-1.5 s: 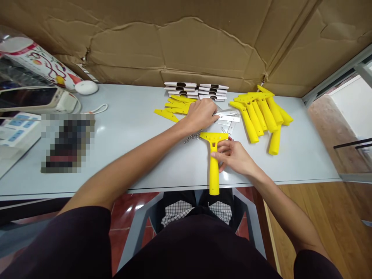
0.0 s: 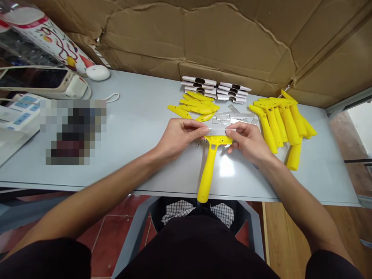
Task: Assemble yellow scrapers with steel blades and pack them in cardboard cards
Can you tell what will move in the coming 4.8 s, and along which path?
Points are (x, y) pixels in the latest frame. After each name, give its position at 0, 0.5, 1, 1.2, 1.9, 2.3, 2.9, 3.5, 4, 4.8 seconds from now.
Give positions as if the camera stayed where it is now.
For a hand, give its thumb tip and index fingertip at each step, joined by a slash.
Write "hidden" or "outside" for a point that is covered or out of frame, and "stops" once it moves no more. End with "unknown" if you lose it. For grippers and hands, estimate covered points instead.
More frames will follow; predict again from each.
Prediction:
yellow scraper handle: (210, 164) (216, 162) (217, 160) (215, 162) (213, 164) (213, 165) (215, 164) (216, 165) (217, 166) (218, 161)
left hand: (212, 131)/(209, 129) (215, 136)/(213, 130) (212, 136)/(210, 127) (211, 136)/(207, 127) (209, 131)/(204, 123) (204, 132)/(198, 125) (207, 131)/(198, 125) (207, 133)/(199, 125) (206, 131)/(199, 125) (191, 117)/(190, 112)
right hand: (222, 129)/(226, 131) (223, 128)/(225, 131) (226, 132)/(223, 131) (227, 131)/(223, 134) (222, 137)/(225, 133) (226, 132)/(228, 132) (223, 133)/(228, 136) (221, 136)/(225, 135) (221, 134)/(226, 135) (228, 131)/(231, 131)

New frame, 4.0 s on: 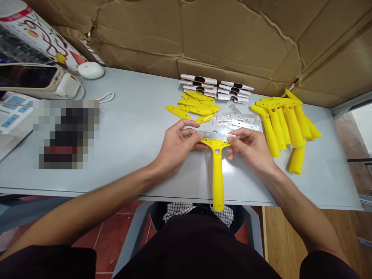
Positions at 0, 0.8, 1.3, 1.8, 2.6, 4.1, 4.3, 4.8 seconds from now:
yellow scraper handle: (217, 171) (219, 165) (220, 164) (221, 164) (223, 161) (231, 161) stops
steel scraper blade: (216, 136) (221, 132) (223, 130) (223, 130) (229, 126) stops
yellow clamp plate: hidden hidden (210, 110) (213, 115) (219, 126) (228, 133) stops
left hand: (206, 134)/(198, 127) (191, 119)/(189, 114) (209, 113)/(213, 110) unknown
right hand: (223, 138)/(227, 138) (230, 135)/(233, 134) (230, 135)/(234, 133) (230, 135)/(234, 133) (233, 133)/(238, 130) (241, 125)/(247, 128) (237, 130)/(245, 127) (239, 130)/(247, 126)

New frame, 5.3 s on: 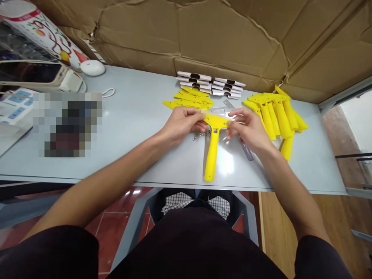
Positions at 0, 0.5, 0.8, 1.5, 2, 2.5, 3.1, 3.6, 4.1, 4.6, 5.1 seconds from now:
yellow scraper handle: (213, 147) (210, 145) (206, 147) (206, 148) (204, 147) (204, 147) (206, 150) (205, 149) (206, 149) (203, 148) (201, 134)
steel scraper blade: (218, 115) (210, 112) (209, 115) (209, 115) (209, 114) (209, 113) (207, 115) (208, 115) (210, 114) (212, 114) (216, 111)
yellow clamp plate: (216, 121) (211, 118) (209, 121) (209, 121) (208, 120) (208, 119) (208, 122) (209, 122) (210, 121) (210, 120) (212, 115)
small steel screw: hidden hidden hidden hidden hidden (223, 129) (217, 125) (216, 125) (218, 125) (217, 125) hidden
left hand: (206, 116)/(209, 119) (201, 112)/(204, 117) (199, 116)/(201, 121) (201, 116)/(202, 122) (199, 116)/(201, 120) (199, 116)/(201, 121) (203, 119)/(204, 125) (202, 118)/(204, 123) (202, 117)/(203, 124) (201, 114)/(199, 104) (205, 130)/(214, 121)
right hand: (225, 124)/(230, 117) (216, 120)/(221, 115) (214, 125)/(219, 119) (223, 121)/(221, 121) (225, 131)/(220, 136) (229, 129)/(224, 134) (220, 125)/(216, 127) (230, 124)/(215, 129) (226, 122)/(221, 120) (218, 123)/(221, 124) (216, 123)/(222, 122)

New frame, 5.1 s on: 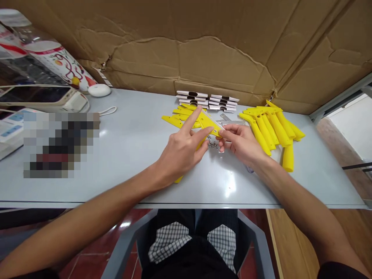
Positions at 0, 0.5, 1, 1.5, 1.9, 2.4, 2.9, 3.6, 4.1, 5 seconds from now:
yellow scraper handle: (199, 144) (194, 149) (187, 148) (191, 147) (193, 150) (195, 154) (200, 163) (200, 164) stops
steel scraper blade: (213, 121) (210, 122) (213, 123) (210, 117) (212, 120) (214, 122) (215, 127) stops
yellow clamp plate: (210, 126) (207, 127) (210, 128) (207, 122) (209, 125) (211, 127) (214, 134) stops
small steel screw: hidden hidden hidden hidden (218, 144) (227, 137) (216, 135) stops
left hand: (204, 141)/(212, 132) (205, 142)/(214, 135) (204, 131)/(204, 123) (206, 129)/(204, 121) (206, 133)/(206, 124) (210, 134)/(208, 127) (215, 144)/(213, 139) stops
right hand: (214, 132)/(221, 131) (215, 128)/(216, 133) (225, 140)/(221, 142) (221, 145)/(217, 149) (223, 144)/(222, 150) (232, 137)/(231, 143) (219, 135)/(218, 138) (219, 136)/(217, 139) (220, 134)/(218, 137) (217, 139)/(217, 142)

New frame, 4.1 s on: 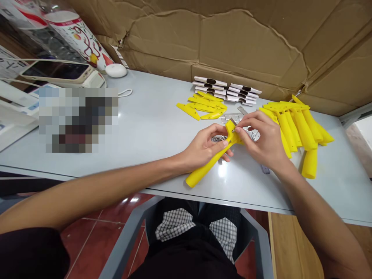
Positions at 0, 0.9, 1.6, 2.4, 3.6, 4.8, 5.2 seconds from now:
small steel screw: (234, 131) (232, 132) (233, 131) (233, 132) (227, 129) (223, 127) (225, 130)
clear purple screwdriver with red collar: (264, 167) (264, 167) (264, 167) (264, 167) (264, 167) (251, 130) (255, 132)
left hand: (231, 141)/(229, 136) (232, 141)/(229, 135) (232, 141)/(229, 136) (231, 142)/(229, 136) (228, 138)/(224, 133) (225, 138)/(219, 132) (228, 140)/(220, 135)
right hand: (238, 129)/(236, 131) (235, 134)/(234, 137) (235, 132)/(235, 135) (235, 132)/(234, 134) (256, 148)/(264, 147) (247, 131)/(240, 130) (250, 132)/(245, 136)

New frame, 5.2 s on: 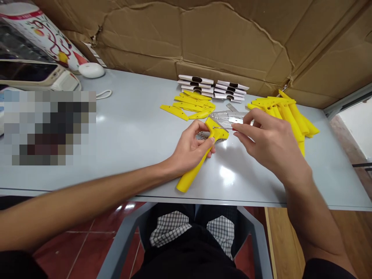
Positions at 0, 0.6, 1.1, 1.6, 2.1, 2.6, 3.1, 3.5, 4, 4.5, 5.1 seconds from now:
right hand: (238, 129)/(234, 133) (241, 120)/(243, 127) (239, 125)/(241, 127) (243, 131)/(236, 124) (241, 136)/(241, 133) (242, 131)/(246, 130) (240, 133)/(246, 131) (237, 135)/(240, 130) (239, 135)/(243, 131) (240, 133)/(244, 129) (244, 131)/(247, 135)

